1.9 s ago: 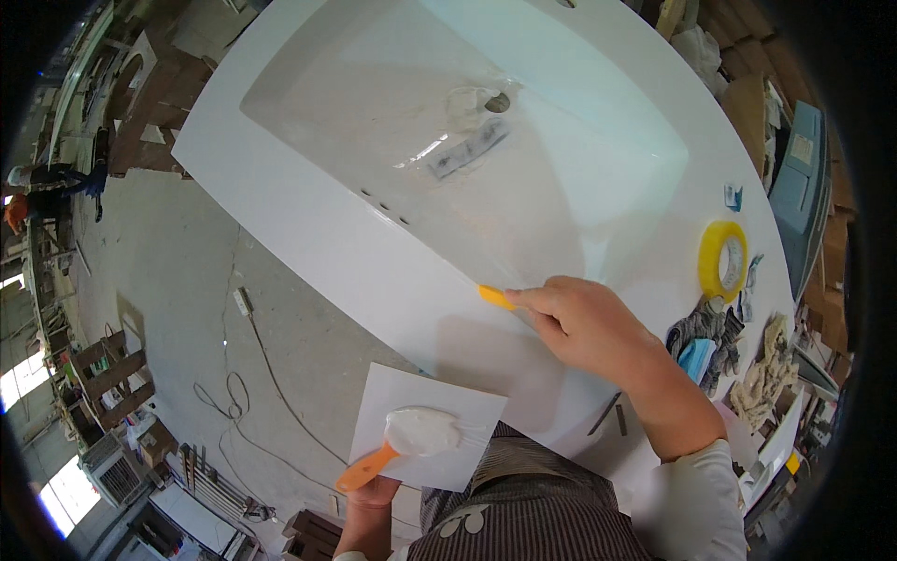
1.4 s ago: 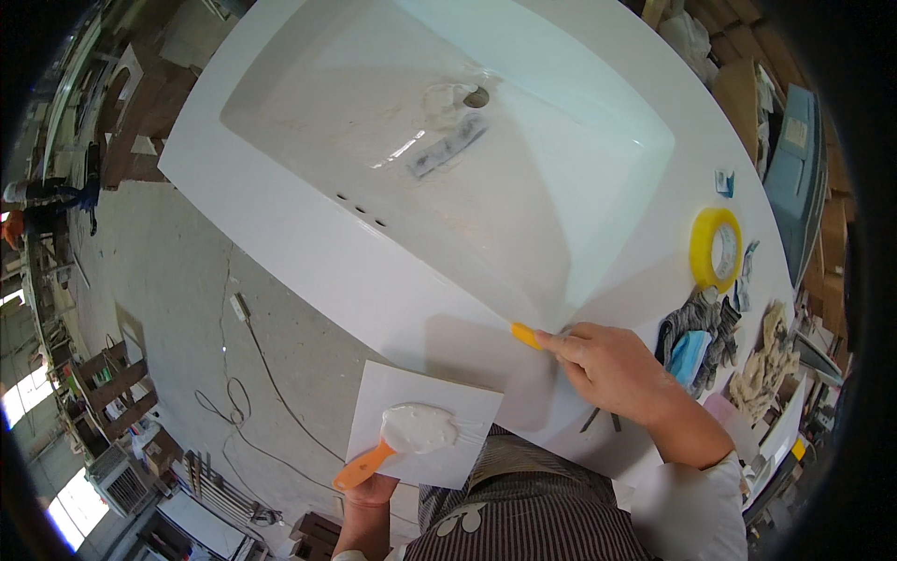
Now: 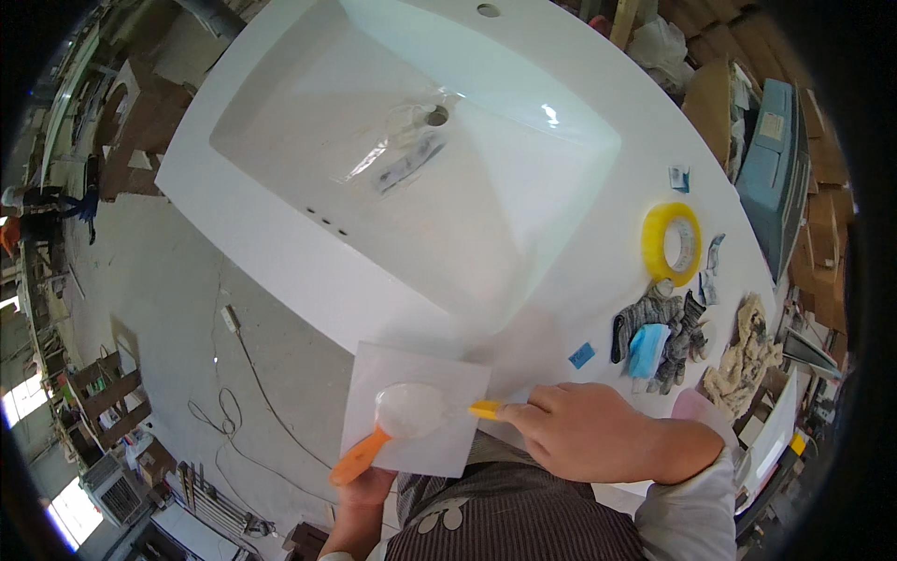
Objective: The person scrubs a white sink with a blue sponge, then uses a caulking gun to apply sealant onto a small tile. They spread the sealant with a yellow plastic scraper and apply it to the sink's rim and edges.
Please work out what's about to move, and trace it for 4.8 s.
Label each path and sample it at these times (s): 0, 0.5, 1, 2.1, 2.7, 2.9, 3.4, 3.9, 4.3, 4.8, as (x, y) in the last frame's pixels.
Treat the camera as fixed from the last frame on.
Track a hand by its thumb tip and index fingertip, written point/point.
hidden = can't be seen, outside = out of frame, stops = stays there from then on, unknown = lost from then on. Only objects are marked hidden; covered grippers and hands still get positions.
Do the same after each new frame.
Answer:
yellow plastic scraper: (489, 410) (525, 400) (533, 316) (539, 290) (599, 194) (608, 173) (617, 272) (566, 237) (511, 194) (562, 150)
white square tile with sealant: (413, 410) (405, 434) (404, 446) (405, 443) (399, 440) (408, 428) (438, 383) (473, 246) (423, 214) (350, 152)
orange-handled putty knife: (360, 456) (350, 465) (352, 475) (351, 472) (345, 469) (350, 459) (366, 423) (391, 289) (335, 244) (269, 161)
left hand: (353, 439)/(383, 410) (348, 449)/(375, 419) (349, 460)/(370, 432) (345, 460)/(370, 429) (345, 454)/(361, 420) unknown
right hand: (529, 441)/(507, 415) (553, 401)/(529, 390) (560, 301)/(553, 299) (568, 268)/(559, 273) (618, 168)/(610, 177) (626, 145)/(616, 151) (658, 276)/(644, 256) (617, 285)/(600, 251) (556, 229)/(538, 213) (560, 167)/(548, 171)

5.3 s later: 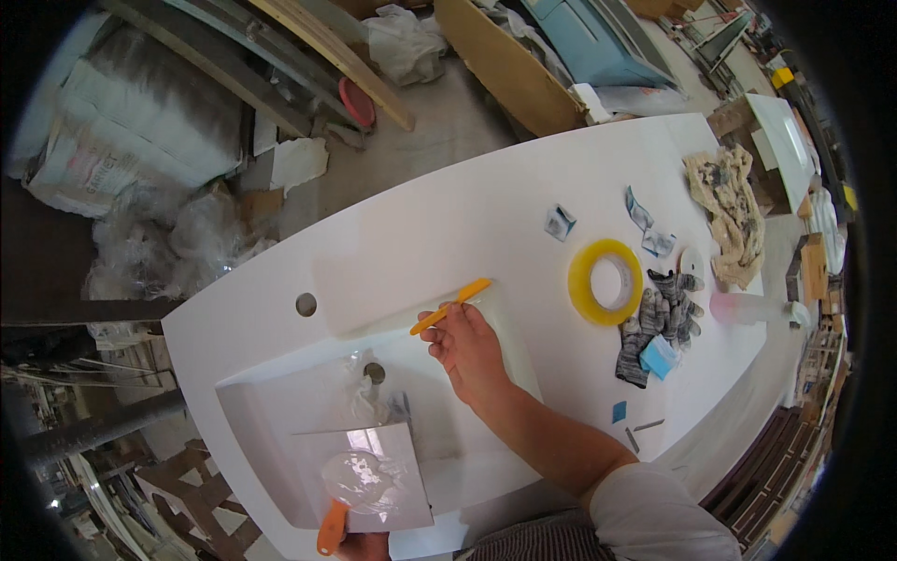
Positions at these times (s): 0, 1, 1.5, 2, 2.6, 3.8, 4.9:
yellow plastic scraper: (464, 296) (461, 291) (416, 307) (466, 299) (443, 295) (453, 486) (437, 306)
white square tile with sealant: (362, 480) (364, 486) (362, 489) (361, 489) (364, 490) (402, 467) (333, 473)
orange-handled putty knife: (334, 526) (334, 531) (332, 532) (334, 532) (335, 532) (383, 525) (301, 519)
left hand: (321, 514)/(333, 489) (327, 532)/(343, 496) (321, 542)/(346, 494) (332, 525)/(347, 493) (325, 533)/(347, 497) (359, 522)/(369, 485) (288, 503)/(306, 471)
right hand: (453, 306)/(440, 310) (451, 300)/(432, 309) (399, 316)/(384, 329) (454, 311)/(436, 318) (430, 304)/(412, 313) (483, 498)/(506, 499) (429, 320)/(410, 324)

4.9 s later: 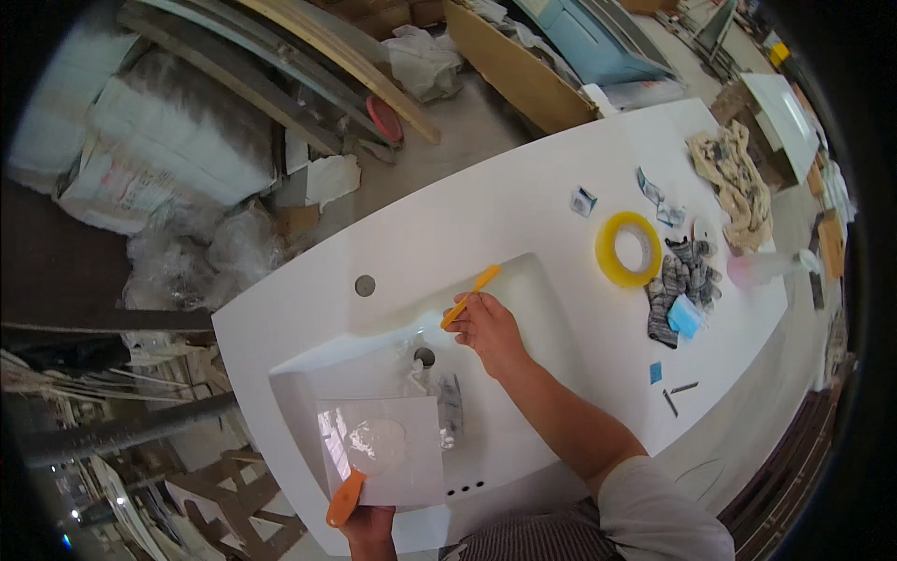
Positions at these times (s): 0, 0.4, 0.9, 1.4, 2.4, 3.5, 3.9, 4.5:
yellow plastic scraper: (481, 283) (455, 289) (507, 262) (464, 280) (392, 444) (345, 334) (348, 330) (361, 322)
white square tile with sealant: (381, 450) (353, 449) (358, 449) (357, 448) (355, 445) (320, 482) (328, 479) (332, 480)
orange-handled putty knife: (346, 498) (322, 491) (325, 490) (327, 493) (332, 497) (311, 526) stops
left hand: (335, 480)/(353, 450) (311, 474)/(328, 449) (318, 476)/(336, 449) unknown
right hand: (474, 296)/(457, 301) (451, 297)/(435, 305) (499, 270)/(481, 274) (453, 290)/(438, 303) (417, 449)/(423, 441) (363, 337)/(370, 330) (361, 328)/(373, 323) (376, 320)/(387, 314)

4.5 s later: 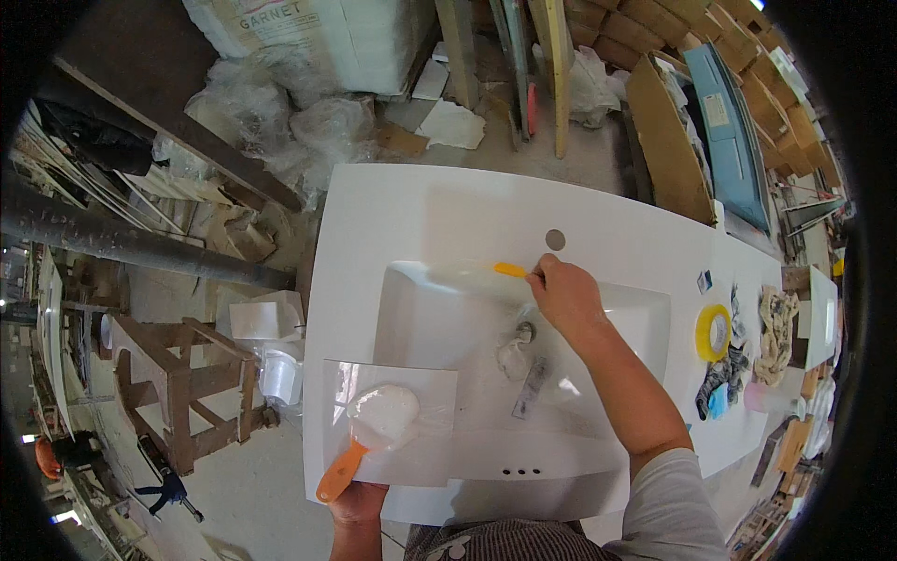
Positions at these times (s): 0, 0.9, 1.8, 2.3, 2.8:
yellow plastic scraper: (513, 271) (486, 410) (407, 306) (420, 391) (588, 486)
white square tile with sealant: (388, 422) (422, 415) (291, 443) (303, 438) (419, 481)
orange-handled putty knife: (342, 470) (374, 466) (266, 489) (274, 470) (382, 528)
left hand: (324, 461)/(355, 421) (353, 453)/(381, 423) (255, 479)/(271, 435) (281, 455)/(278, 450) (386, 520)/(393, 478)
right hand: (534, 277)/(543, 277) (523, 418)/(523, 408) (420, 325)/(417, 318) (444, 403)/(428, 394) (603, 497)/(588, 486)

